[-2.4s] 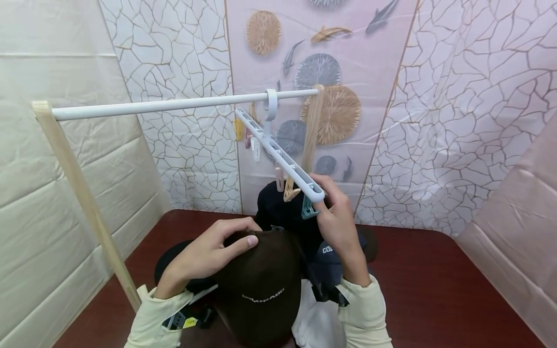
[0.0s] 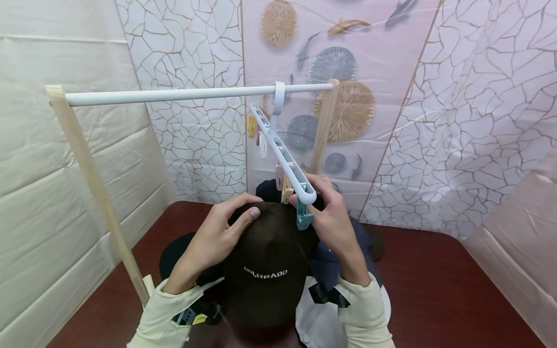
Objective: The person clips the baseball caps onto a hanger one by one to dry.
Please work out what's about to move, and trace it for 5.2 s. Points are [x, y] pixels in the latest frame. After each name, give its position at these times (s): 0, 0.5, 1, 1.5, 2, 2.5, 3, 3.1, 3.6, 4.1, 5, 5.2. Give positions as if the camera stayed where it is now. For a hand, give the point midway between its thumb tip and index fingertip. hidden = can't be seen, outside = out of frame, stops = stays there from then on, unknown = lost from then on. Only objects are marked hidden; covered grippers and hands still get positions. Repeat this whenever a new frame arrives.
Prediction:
dark brown baseball cap: [265, 263] [267, 267] [267, 278] [270, 269] [268, 268] [273, 263] [272, 259] [272, 258] [275, 256] [275, 257] [274, 253] [275, 252]
left hand: [270, 208] [275, 213] [279, 227] [286, 226] [279, 218] [286, 218] [288, 216] [287, 214] [287, 211] [286, 212] [284, 208] [286, 207]
right hand: [298, 186] [287, 192] [281, 190] [280, 188] [282, 195] [294, 188] [294, 181] [293, 183] [292, 188] stops

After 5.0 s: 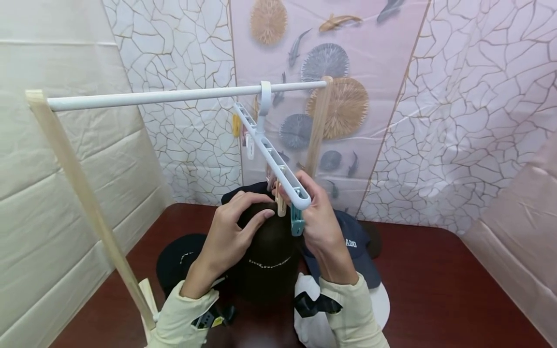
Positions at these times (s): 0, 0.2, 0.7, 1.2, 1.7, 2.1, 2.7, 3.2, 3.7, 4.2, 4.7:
dark brown baseball cap: [268, 254] [269, 253] [270, 252] [270, 253] [274, 253] [278, 254] [276, 254] [270, 252] [274, 254] [280, 251] [278, 249]
right hand: [283, 188] [286, 187] [288, 187] [283, 186] [295, 201] [293, 202] [298, 205] [296, 205] [302, 213] [302, 209] [317, 237]

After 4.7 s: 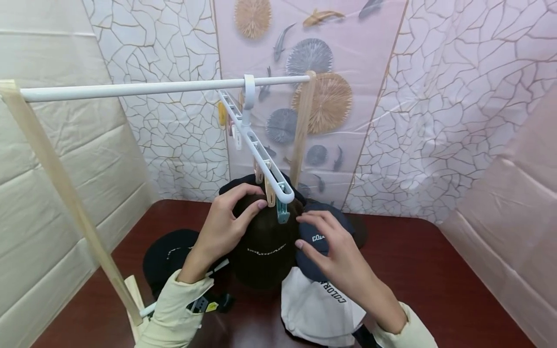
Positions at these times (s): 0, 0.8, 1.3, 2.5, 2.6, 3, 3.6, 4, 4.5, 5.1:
white Colorado baseball cap: [320, 307] [320, 307] [320, 307] [329, 303] [330, 303] [333, 308] [329, 319] [328, 321] [327, 326] [309, 322]
right hand: [302, 230] [318, 262] [315, 291] [297, 325] [295, 322] [294, 313] [300, 301] [308, 298] [313, 290] [320, 279]

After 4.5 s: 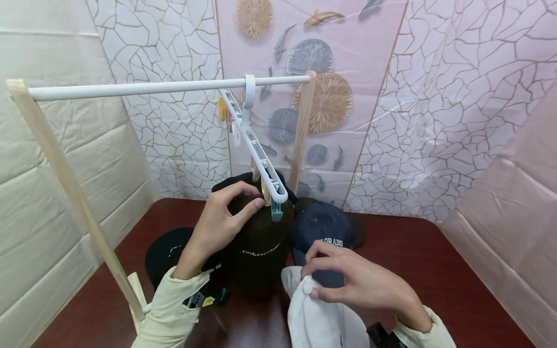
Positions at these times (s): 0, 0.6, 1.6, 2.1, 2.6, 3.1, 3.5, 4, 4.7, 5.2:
dark brown baseball cap: [259, 245] [259, 244] [255, 229] [256, 226] [261, 220] [260, 225] [260, 226] [258, 222] [250, 214] [250, 214]
white Colorado baseball cap: [322, 318] [306, 316] [302, 282] [288, 277] [285, 280] [286, 285] [282, 287] [297, 283] [288, 274] [290, 276]
left hand: [268, 199] [268, 199] [269, 199] [269, 199] [270, 199] [270, 199] [267, 198] [266, 192] [277, 207] [278, 212]
right hand: [311, 287] [318, 276] [309, 243] [312, 237] [303, 238] [293, 252] [295, 250] [302, 242] [300, 234] [300, 235]

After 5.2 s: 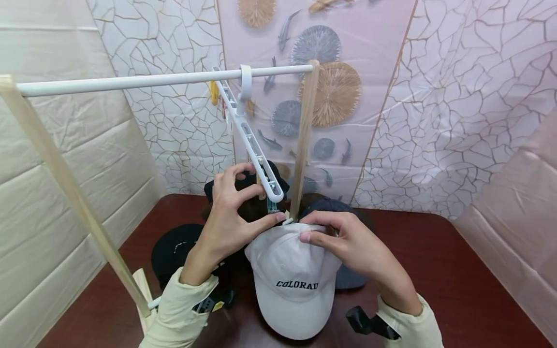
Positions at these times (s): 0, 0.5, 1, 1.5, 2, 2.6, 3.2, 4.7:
white Colorado baseball cap: [293, 277] [302, 281] [301, 283] [295, 283] [296, 293] [282, 290] [283, 286] [284, 285]
right hand: [304, 234] [309, 233] [308, 235] [305, 236] [303, 249] [289, 247] [288, 241] [286, 236]

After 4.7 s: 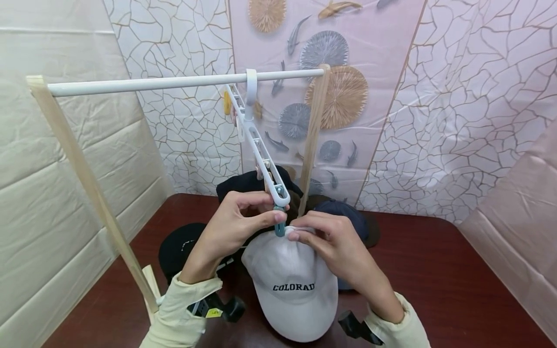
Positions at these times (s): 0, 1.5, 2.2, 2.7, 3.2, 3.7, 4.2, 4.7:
right hand: [294, 234] [291, 225] [293, 224] stops

